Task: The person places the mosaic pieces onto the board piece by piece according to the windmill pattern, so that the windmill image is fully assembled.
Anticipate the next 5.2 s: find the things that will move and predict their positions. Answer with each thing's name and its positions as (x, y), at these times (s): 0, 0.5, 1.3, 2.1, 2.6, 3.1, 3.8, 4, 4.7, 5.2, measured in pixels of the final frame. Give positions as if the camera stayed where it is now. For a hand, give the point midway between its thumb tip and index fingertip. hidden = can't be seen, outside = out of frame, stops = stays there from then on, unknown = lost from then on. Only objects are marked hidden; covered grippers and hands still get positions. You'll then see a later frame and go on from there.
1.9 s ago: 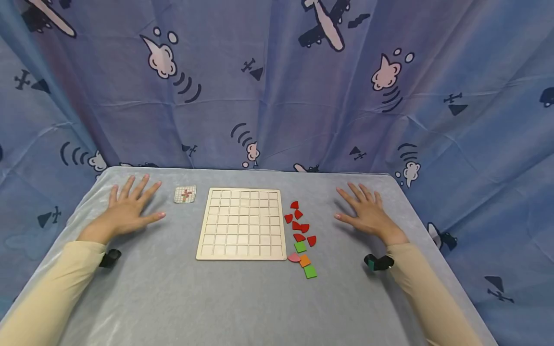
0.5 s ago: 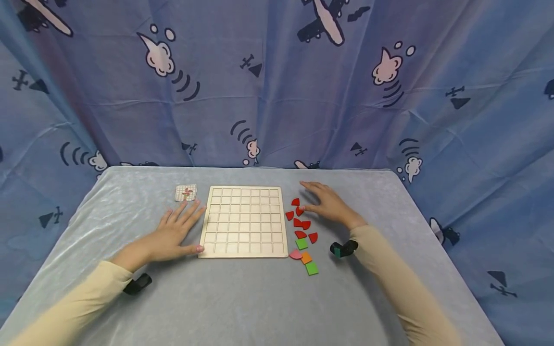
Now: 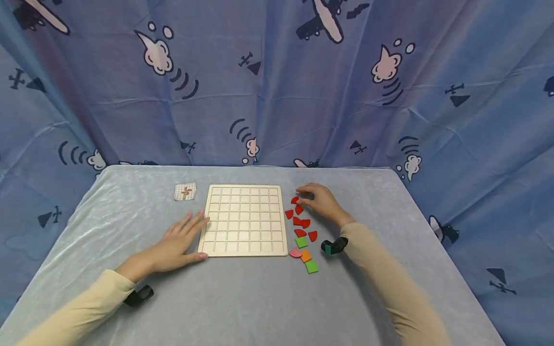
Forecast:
red quarter-circle tile: (295, 200) (295, 201) (295, 199) (268, 194) (247, 197) stops
right hand: (305, 196) (305, 198) (305, 198) (279, 193) (258, 195) (256, 197) (255, 198) (256, 197) (283, 186) (301, 198)

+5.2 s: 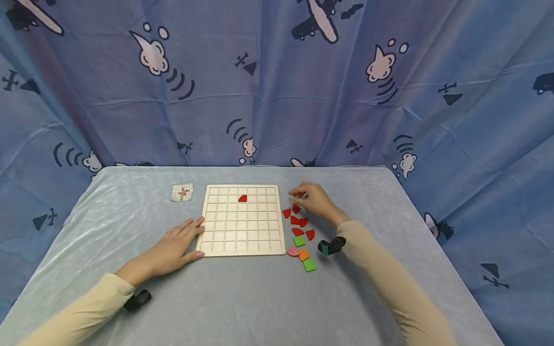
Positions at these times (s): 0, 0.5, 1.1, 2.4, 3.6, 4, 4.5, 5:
red quarter-circle tile: (296, 209) (296, 209) (296, 208) (295, 205) (248, 207) (243, 206) stops
right hand: (298, 197) (305, 207) (304, 208) (305, 207) (259, 207) (252, 207) stops

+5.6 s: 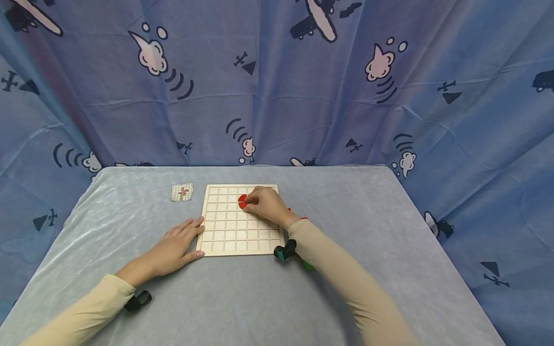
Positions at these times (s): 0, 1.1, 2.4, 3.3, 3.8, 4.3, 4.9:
red quarter-circle tile: hidden hidden (286, 212) (289, 209) (289, 208) (290, 206) (276, 205)
right hand: (254, 205) (258, 200) (297, 212) (301, 207) (297, 209) (298, 208) (285, 205)

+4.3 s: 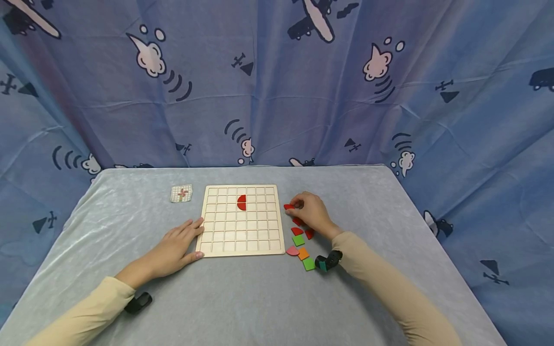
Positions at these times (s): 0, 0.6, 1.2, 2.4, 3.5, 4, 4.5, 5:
red quarter-circle tile: (289, 207) (275, 205) (256, 206) stops
right hand: (297, 208) (284, 205) (265, 206) (260, 206) (261, 205) (267, 203) (293, 195) (310, 199)

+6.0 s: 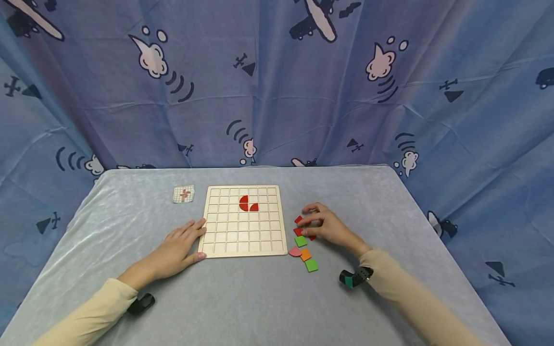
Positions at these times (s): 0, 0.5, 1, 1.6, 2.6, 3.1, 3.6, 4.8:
red quarter-circle tile: (298, 232) (299, 231) (299, 232) (298, 230) (297, 231) (297, 229) (291, 217) (266, 206)
right hand: (309, 228) (308, 229) (308, 230) (307, 230) (307, 231) (305, 229) (299, 218) (275, 205)

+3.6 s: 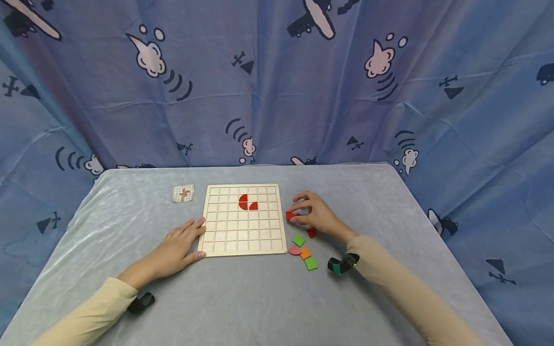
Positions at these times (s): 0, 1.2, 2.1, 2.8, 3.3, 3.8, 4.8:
red quarter-circle tile: (290, 215) (265, 205) stops
right hand: (298, 216) (274, 204) stops

